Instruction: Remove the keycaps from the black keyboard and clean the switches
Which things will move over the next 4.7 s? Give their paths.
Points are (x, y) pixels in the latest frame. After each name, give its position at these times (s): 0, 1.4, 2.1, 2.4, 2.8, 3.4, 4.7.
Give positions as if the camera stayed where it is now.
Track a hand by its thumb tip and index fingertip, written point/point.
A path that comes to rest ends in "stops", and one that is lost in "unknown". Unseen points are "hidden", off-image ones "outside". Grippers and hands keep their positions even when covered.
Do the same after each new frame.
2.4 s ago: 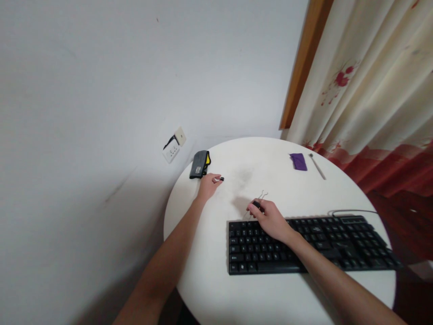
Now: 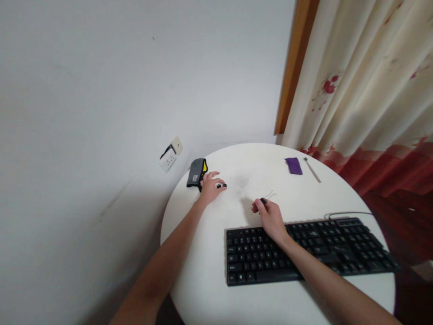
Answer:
black wire keycap puller: (262, 201) (260, 202) (261, 203) (261, 203) (261, 202) (252, 213) (266, 198)
left hand: (225, 188)/(224, 185) (223, 189)/(222, 181) (219, 188)/(219, 185) (219, 187)/(219, 185) (219, 188)/(219, 185) (224, 186)/(226, 184) (255, 212)/(260, 210)
right hand: (257, 199)/(253, 209) (254, 200)/(252, 210) (254, 201)/(251, 212) (254, 201)/(251, 212) (254, 201)/(251, 212) (245, 215)/(246, 224) (259, 195)/(255, 203)

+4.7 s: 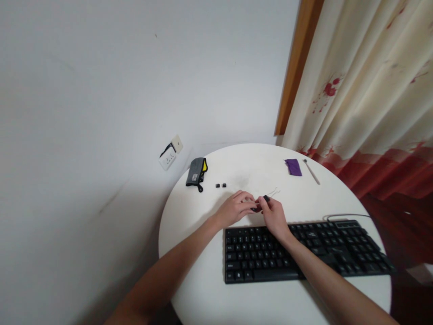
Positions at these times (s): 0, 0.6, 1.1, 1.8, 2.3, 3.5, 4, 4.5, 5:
black wire keycap puller: (265, 199) (265, 199) (264, 200) (263, 200) (265, 199) (258, 209) (271, 199) stops
black keycap: (254, 209) (229, 185) stops
black keycap: hidden hidden hidden hidden hidden hidden (260, 206) (240, 182) (233, 185)
left hand: (254, 212)/(259, 211) (231, 188)/(231, 185) (229, 188)/(229, 184) (228, 188)/(228, 184) (211, 179)/(214, 175) (251, 237)/(250, 228) (260, 211)/(263, 205) (240, 186)/(240, 183) (234, 188)/(233, 183)
right hand: (259, 196)/(255, 204) (259, 196)/(254, 205) (257, 197)/(254, 207) (257, 198)/(254, 209) (258, 196)/(254, 206) (252, 211)/(252, 224) (265, 197)/(260, 205) stops

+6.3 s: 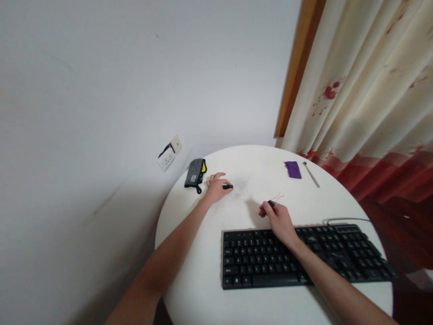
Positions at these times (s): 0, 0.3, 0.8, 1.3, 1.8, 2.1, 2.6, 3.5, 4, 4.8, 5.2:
black wire keycap puller: (271, 203) (270, 203) (271, 203) (266, 205) (259, 224) (260, 217) (275, 202) stops
black keyboard: (306, 256) (306, 256) (306, 256) (306, 256) (306, 256) (306, 256) (299, 251) (293, 250) stops
black keycap: hidden hidden hidden hidden hidden hidden (260, 215) (263, 211) (237, 184) stops
left hand: (231, 189)/(231, 187) (231, 189)/(231, 186) (229, 187)/(229, 179) (218, 177)/(225, 178) (247, 237)/(249, 233) (246, 238)/(250, 234) (241, 232)/(245, 229) (263, 216)/(267, 213) (239, 188)/(239, 185) (236, 189)/(236, 186) (236, 189)/(235, 186)
right hand: (263, 201)/(260, 211) (263, 202)/(260, 211) (263, 201)/(260, 211) (261, 206)/(256, 213) (254, 228)/(252, 235) (255, 220)/(256, 231) (269, 200)/(263, 208) stops

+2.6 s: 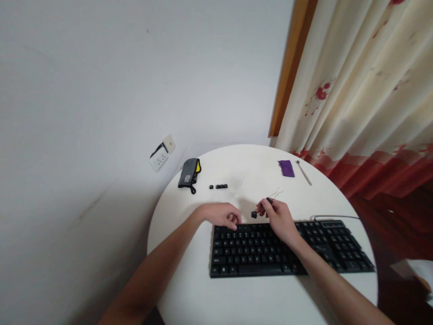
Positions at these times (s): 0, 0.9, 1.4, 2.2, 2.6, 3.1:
black keycap: (254, 214) (257, 210) (231, 184) stops
left hand: (235, 231)/(239, 228) (257, 215)/(260, 212) (233, 187)/(233, 185) (230, 188)/(230, 186) stops

